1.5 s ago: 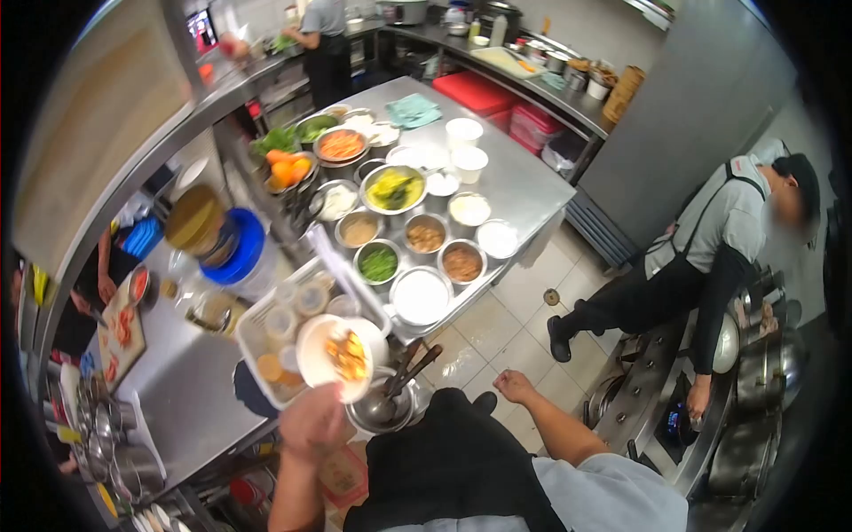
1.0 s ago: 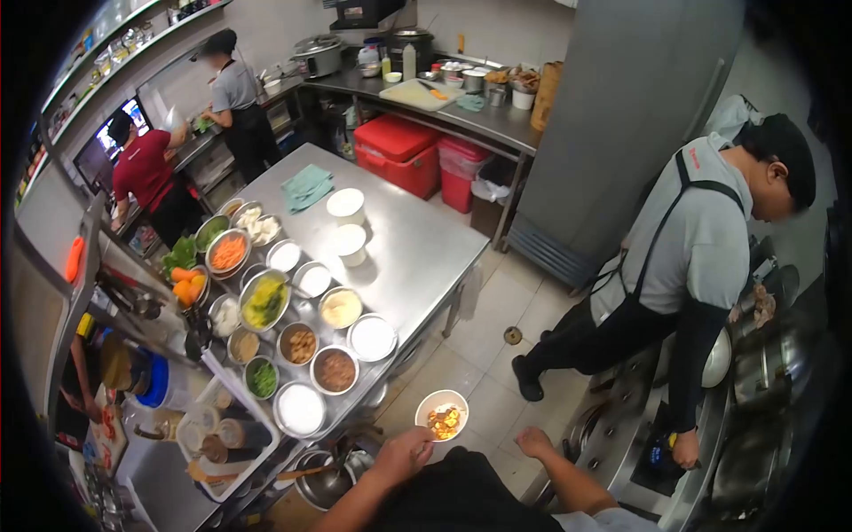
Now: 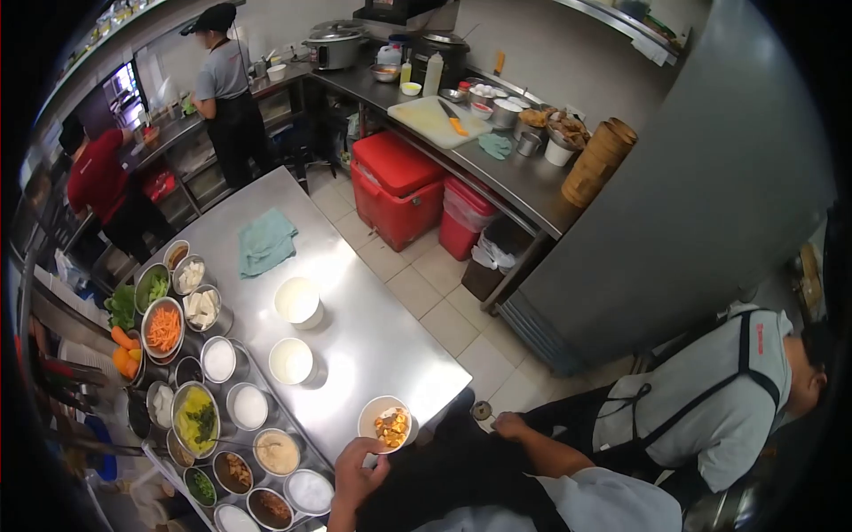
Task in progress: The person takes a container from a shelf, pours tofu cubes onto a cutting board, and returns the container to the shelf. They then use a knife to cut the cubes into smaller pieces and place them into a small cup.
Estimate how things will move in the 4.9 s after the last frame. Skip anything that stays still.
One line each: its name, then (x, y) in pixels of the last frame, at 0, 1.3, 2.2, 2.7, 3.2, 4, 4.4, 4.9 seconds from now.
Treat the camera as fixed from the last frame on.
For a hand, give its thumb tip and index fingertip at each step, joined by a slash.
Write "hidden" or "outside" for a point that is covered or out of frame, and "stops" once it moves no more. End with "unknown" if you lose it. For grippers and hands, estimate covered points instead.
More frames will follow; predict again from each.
white paper cup: (386, 424) (425, 204) (433, 107) (424, 102) (426, 97) (423, 111) (456, 101) (515, 140)
shallow steel bowl: (453, 96) (453, 96) (453, 96) (452, 94) (492, 99) (528, 145) (524, 160) (524, 160)
left hand: (383, 453)/(379, 445) (432, 218)/(430, 213) (429, 114)/(430, 109) (420, 109)/(421, 104) (421, 104)/(422, 100) (416, 110)/(411, 115) (449, 96)/(446, 98) (497, 126)/(499, 128)
right hand: (490, 426)/(493, 423) (466, 186)/(466, 188) (453, 94)/(453, 92) (449, 96)/(448, 97) (491, 101)/(494, 101) (522, 144)/(525, 144) (492, 134)/(503, 137) (534, 139)/(525, 141)

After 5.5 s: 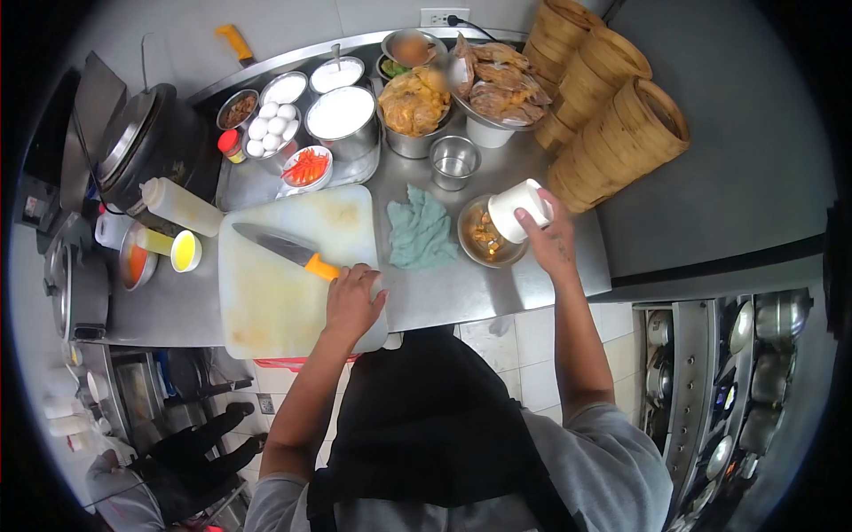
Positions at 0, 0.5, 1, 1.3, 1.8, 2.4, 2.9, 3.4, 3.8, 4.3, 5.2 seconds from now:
white paper cup: (518, 210) (533, 220) (392, 296) (410, 296) (413, 280) (407, 270) (407, 273) stops
left hand: (382, 290)/(378, 273) (339, 305)/(336, 290) (395, 335)/(367, 270) (415, 332)/(401, 273) (432, 311)/(408, 261) (414, 295)/(390, 266) (416, 293)/(396, 272) (415, 292)/(394, 271) (413, 293)/(393, 272) (376, 286)/(237, 171) (262, 318)/(222, 315)
right hand: (516, 209)/(539, 191) (568, 213)/(529, 199) (413, 266)/(381, 296) (447, 209)/(456, 197) unknown

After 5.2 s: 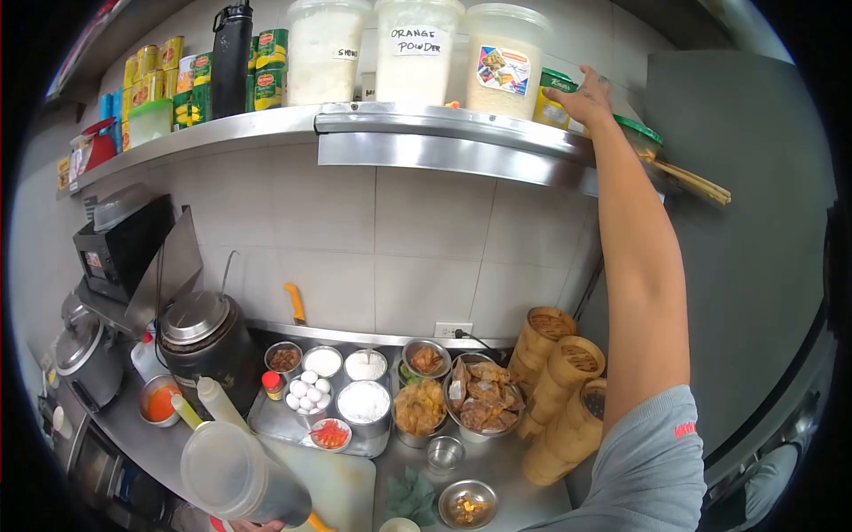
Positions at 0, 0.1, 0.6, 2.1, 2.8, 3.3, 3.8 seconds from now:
clear plastic jar with dark contents: (244, 479) (239, 476) (247, 467) (612, 110) (593, 73) (585, 68) (585, 68)
yellow and green Knorr tub: (555, 104) (555, 101) (560, 106) (734, 237) (702, 344) (694, 344) (355, 530)
green plastic lid: (558, 78) (557, 76) (559, 75) (766, 163) (757, 271) (749, 258) (332, 508)
left hand: (278, 521)/(242, 504) (271, 518)/(229, 503) (272, 504)/(234, 488) (638, 124)/(541, 51) (611, 104)/(551, 63) (650, 160)/(608, 121) outside/(300, 480)
right hand: (546, 85)/(586, 63) (534, 83)/(578, 57) (527, 81)/(562, 72) (768, 216)/(783, 205) (749, 347)/(773, 307) (745, 346)/(763, 293) outside/(395, 489)

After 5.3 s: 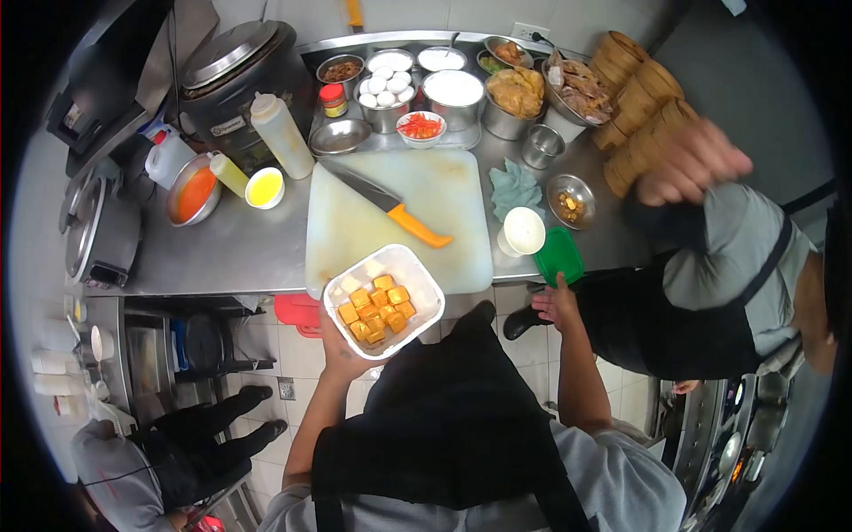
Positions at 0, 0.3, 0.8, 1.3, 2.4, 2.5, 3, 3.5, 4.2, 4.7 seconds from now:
yellow and green Knorr tub: (383, 302) (374, 298) (383, 292) (414, 281) (390, 235) (383, 229) (294, 250) (311, 261) (415, 242) (438, 271)
green plastic lid: (558, 257) (557, 250) (558, 248) (558, 248) (558, 248) (558, 248) (557, 247) (599, 251) (467, 219) (484, 247)
pile of tofu cubes: (377, 309) (370, 311) (382, 303) hidden hidden (423, 257) (404, 233) stops
left hand: (397, 349)/(340, 284) (387, 342)/(333, 283) (397, 326)/(345, 268) (390, 255)/(404, 261) (355, 199)/(353, 221) (356, 191)/(348, 213) (241, 248)/(267, 230) (241, 249)/(276, 218) (373, 278)/(368, 205) (378, 318)/(378, 232)
right hand: (560, 266)/(541, 284) (561, 259)/(566, 277) (433, 236)/(436, 218) (413, 226)/(397, 246) (416, 209)/(407, 210) (425, 205)/(414, 207) (557, 270)/(567, 251) (607, 258)/(615, 249) (473, 203)/(467, 192) (506, 249)/(468, 179)

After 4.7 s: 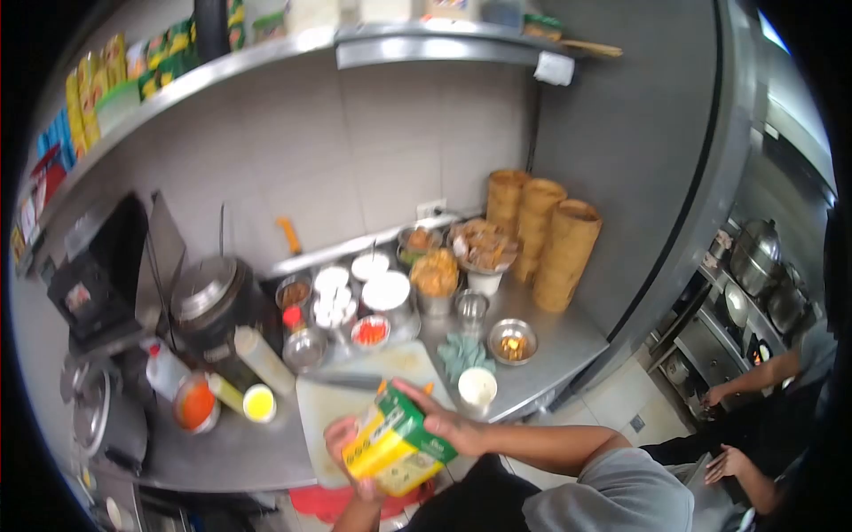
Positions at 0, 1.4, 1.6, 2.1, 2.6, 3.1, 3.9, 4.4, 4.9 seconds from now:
yellow and green Knorr tub: (395, 442) outside outside (537, 1) (540, 3) (535, 5) hidden hidden hidden
green plastic lid: (423, 418) outside outside outside outside outside hidden hidden hidden
left hand: (366, 478)/(352, 427) (437, 355)/(423, 355) (430, 365)/(425, 363) (444, 359)/(434, 360) (444, 363)/(434, 361) (442, 375)/(432, 371) (463, 375)/(454, 372) (423, 401)/(418, 404) (372, 424)/(363, 418)
right hand: (428, 416)/(398, 378) (542, 2)/outside (538, 3)/outside (534, 10)/(542, 8) (528, 5)/outside (526, 6)/(529, 1) (512, 289)/(504, 275) (523, 331)/(519, 317) (481, 406)/(461, 386)

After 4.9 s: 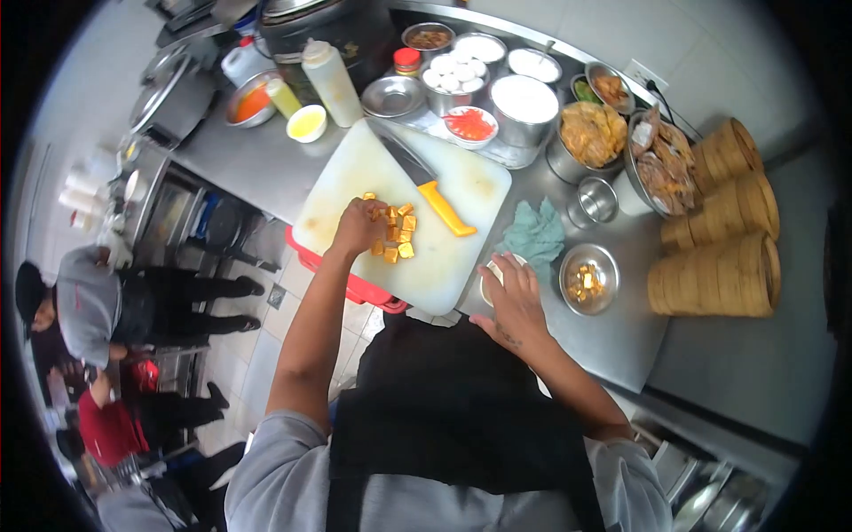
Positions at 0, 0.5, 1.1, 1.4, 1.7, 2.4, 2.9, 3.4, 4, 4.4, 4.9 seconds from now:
white paper cup: (502, 275) (504, 192) (488, 169) stops
orange-handled kitchen knife: (423, 180) (423, 180) (414, 172) (424, 196) (497, 233) (439, 229) (401, 247) (398, 254) (387, 237) (401, 225) (394, 238)
pile of tofu cubes: (395, 231) (395, 231) (395, 231) (394, 227) (413, 226) (422, 216) stops
single tofu cube: hidden (356, 208) (332, 223) (331, 221) (331, 221) (361, 229) (376, 236) (376, 240) (371, 234) (366, 231) (381, 241)
left hand: (381, 216)/(380, 203) (350, 202)/(354, 197) (340, 218)/(333, 200) (401, 231)/(364, 193) (426, 212)/(399, 187) (363, 230)/(359, 218) (377, 243)/(374, 235) (377, 239)/(375, 235) (376, 238)/(372, 231) (372, 236)/(369, 224) (383, 249)/(379, 239)
right hand: (480, 311)/(484, 271) (477, 220)/(477, 215) (433, 211)/(438, 182) (442, 251)/(452, 224) (501, 301)/(510, 283) (447, 273)/(456, 271) (425, 283)/(436, 287) (426, 291)/(437, 294) (411, 272)/(420, 275) (419, 263)/(430, 265) (414, 276)/(425, 282)

